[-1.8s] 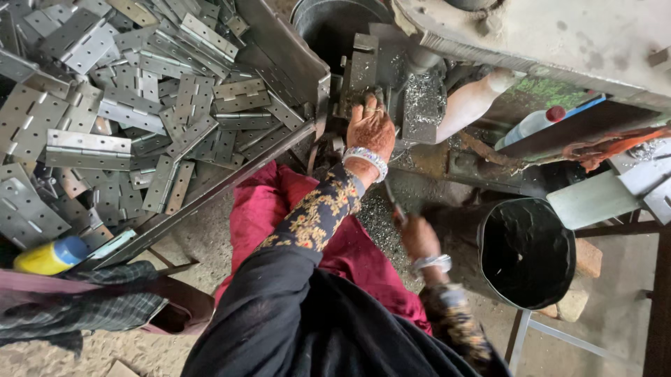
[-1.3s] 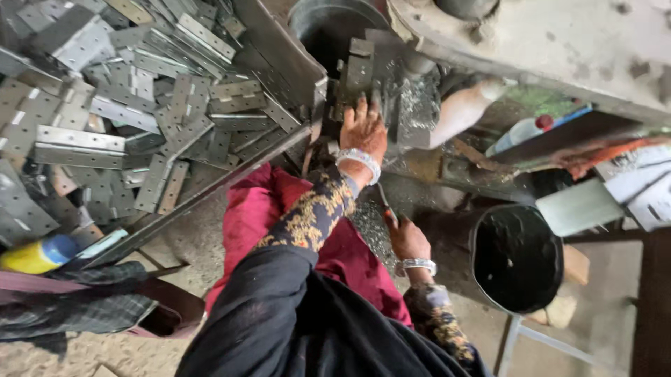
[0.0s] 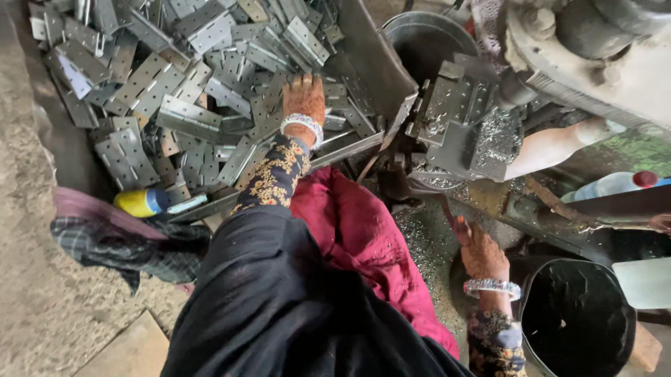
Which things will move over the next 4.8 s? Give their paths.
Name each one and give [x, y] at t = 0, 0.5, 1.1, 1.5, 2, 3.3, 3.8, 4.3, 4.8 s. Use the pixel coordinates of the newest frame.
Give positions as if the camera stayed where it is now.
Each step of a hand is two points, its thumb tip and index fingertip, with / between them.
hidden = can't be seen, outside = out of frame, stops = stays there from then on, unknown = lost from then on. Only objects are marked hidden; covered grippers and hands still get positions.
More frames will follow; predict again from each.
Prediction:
bent metal lever handle: [449, 213] [450, 218] [463, 209] [445, 228] [450, 224] [458, 221] [461, 208] [460, 219] [447, 230]
steel hinge: [327, 95] [359, 114] [463, 130] [464, 119] [477, 110] [496, 140] [471, 134] [478, 119] [479, 112]
left hand: [323, 103]/[316, 75] [354, 112]/[355, 100] [465, 164]/[458, 151] [465, 153]/[459, 135] [468, 139]/[471, 120] [489, 158]/[496, 148] [464, 163]/[455, 160] [467, 148]/[467, 134] [469, 139]/[466, 127]
right hand: [462, 224]/[468, 228] [459, 227]/[466, 231] [469, 214]/[475, 227] [449, 238]/[451, 247] [456, 232]/[461, 242] [464, 225]/[471, 227] [474, 213]/[480, 219] [468, 234]/[473, 226] [455, 234]/[459, 246]

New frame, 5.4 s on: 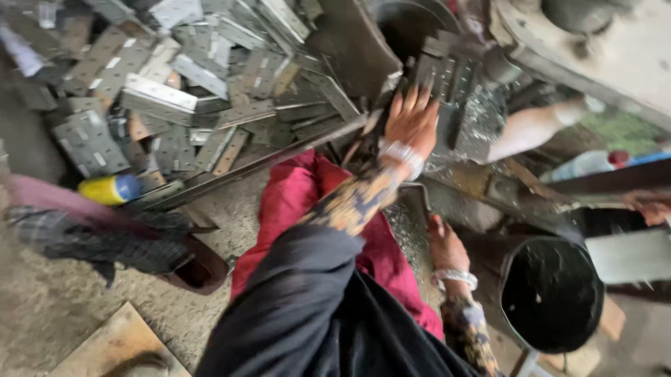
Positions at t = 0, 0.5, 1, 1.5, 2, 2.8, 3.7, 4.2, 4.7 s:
steel hinge: hidden hidden [433, 131] [437, 110] [442, 99] [440, 94] [441, 96] [455, 115] [437, 119]
left hand: [434, 115]/[436, 95] [324, 88]/[323, 90] [417, 130]/[429, 109] [434, 133]/[426, 127] [435, 138]/[432, 130] [434, 119]/[432, 110] [437, 115]/[432, 105] [444, 141]/[442, 137] [429, 145]/[424, 144]
right hand: [434, 217]/[444, 223] [438, 218]/[447, 223] [437, 213]/[447, 214] [436, 210]/[434, 220] [432, 212]/[440, 226] [429, 223]/[431, 221] [428, 225]/[435, 236] [440, 208]/[446, 209] [446, 208]/[456, 208]

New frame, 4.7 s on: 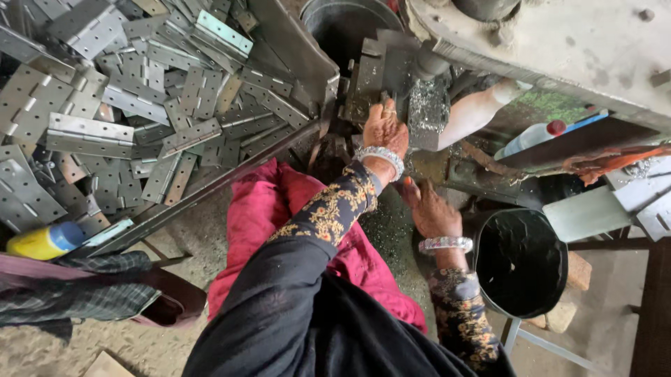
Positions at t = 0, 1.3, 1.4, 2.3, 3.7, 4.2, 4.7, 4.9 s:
bent metal lever handle: [401, 186] [393, 203] [393, 195] [395, 196] [394, 192] [402, 201] [400, 191] [396, 193]
steel hinge: [390, 107] [393, 84] [393, 79] [395, 76] [395, 76] hidden hidden hidden
steel hinge: hidden hidden hidden hidden [225, 89] [393, 116] [387, 115] [389, 104]
left hand: [387, 133]/[383, 133] [391, 111]/[385, 102] [391, 115]/[386, 111] [293, 114]/[299, 101] [226, 123]/[222, 104] [396, 144]/[389, 119] [389, 152]/[384, 137] [400, 132]/[386, 108]
right hand: [413, 192]/[423, 191] [402, 210]/[410, 210] [401, 205]/[410, 215] [399, 215]/[411, 220] [391, 210]/[409, 209] [396, 212]/[414, 210] [397, 203]/[419, 204] [400, 206]/[407, 213]

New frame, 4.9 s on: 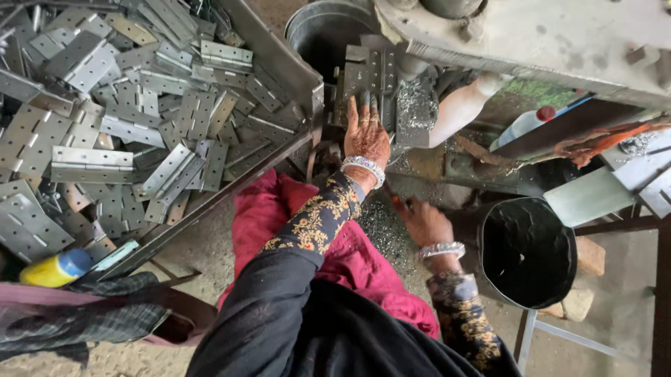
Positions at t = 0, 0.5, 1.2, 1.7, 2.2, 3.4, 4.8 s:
bent metal lever handle: [390, 193] [390, 204] [392, 191] [386, 208] [395, 194] [391, 203] [390, 192]
steel hinge: [375, 105] [376, 99] [379, 88] [379, 89] [383, 144] [381, 91] [384, 84]
left hand: [388, 132]/[373, 109] [385, 135]/[374, 115] [378, 121]/[374, 108] [379, 110]/[377, 100] [379, 147]/[384, 136] [384, 120]/[379, 100] [274, 137]/[270, 108]
right hand: [395, 206]/[404, 212] [398, 210]/[406, 223] [406, 213]/[410, 198] [396, 215]/[403, 233] [418, 180]/[424, 179] [402, 209]/[404, 214] [403, 202]/[415, 209]

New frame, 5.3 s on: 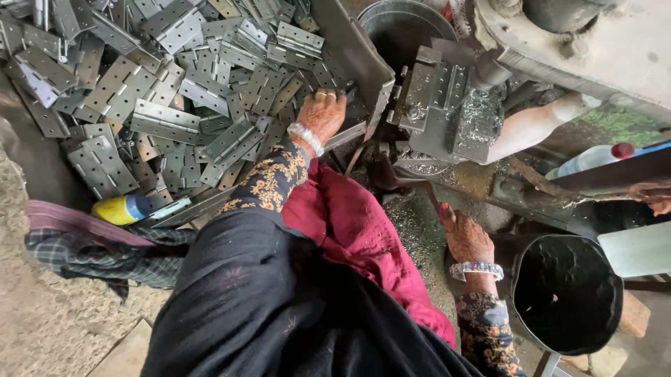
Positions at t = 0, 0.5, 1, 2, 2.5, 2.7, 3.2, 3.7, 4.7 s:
bent metal lever handle: [434, 199] [434, 200] [437, 202] [432, 211] [432, 206] [437, 196] [425, 213] [448, 208] [433, 205]
steel hinge: [333, 92] [319, 114] [434, 122] [442, 106] [445, 91] [450, 84] [450, 88] [444, 155] [445, 98]
left hand: [336, 110]/[336, 100] [317, 110]/[317, 101] [446, 153]/[434, 141] [442, 142]/[434, 124] [445, 123]/[443, 104] [443, 121]/[437, 111] [445, 111]/[441, 99] [436, 162]/[440, 157] [445, 133]/[440, 123]
right hand: [446, 208]/[453, 218] [441, 211]/[449, 222] [446, 212]/[456, 219] [441, 222]/[440, 226] [442, 217]/[444, 238] [446, 217]/[453, 228] [439, 225]/[442, 231] [480, 193]/[481, 192] [446, 218]/[450, 225]

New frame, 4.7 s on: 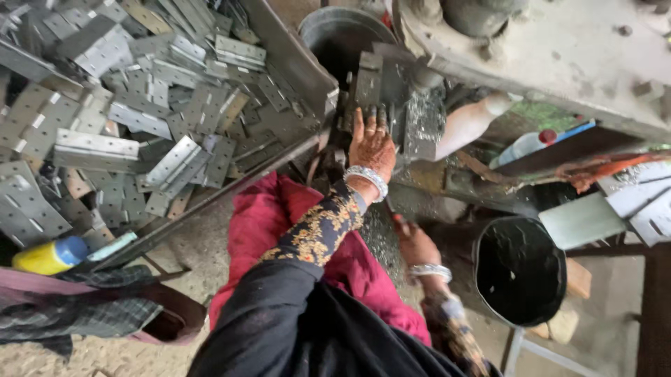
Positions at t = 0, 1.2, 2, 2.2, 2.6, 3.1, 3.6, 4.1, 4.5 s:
bent metal lever handle: [393, 210] [397, 215] [399, 210] [419, 236] [399, 216] [397, 203] [394, 214] [389, 214] [394, 218]
steel hinge: [387, 110] [396, 87] [393, 113] hidden hidden hidden hidden hidden hidden
steel hinge: hidden hidden [349, 148] [439, 184] [383, 131] [386, 125] [387, 119] [386, 109] [393, 101]
left hand: [392, 142]/[386, 133] [363, 105]/[362, 89] [341, 163]/[334, 144] [429, 193]/[426, 177] [389, 147]/[381, 124] [388, 147]/[382, 141] [387, 147]/[382, 133] [388, 144]/[385, 128] [390, 129]/[387, 114]
right hand: [406, 221]/[412, 228] [401, 224]/[407, 225] [415, 201]/[422, 197] [430, 205]/[425, 213] [414, 211]/[418, 208] [404, 211]/[416, 214] [404, 220]/[409, 228] [401, 225]/[407, 233] [404, 224]/[411, 228]

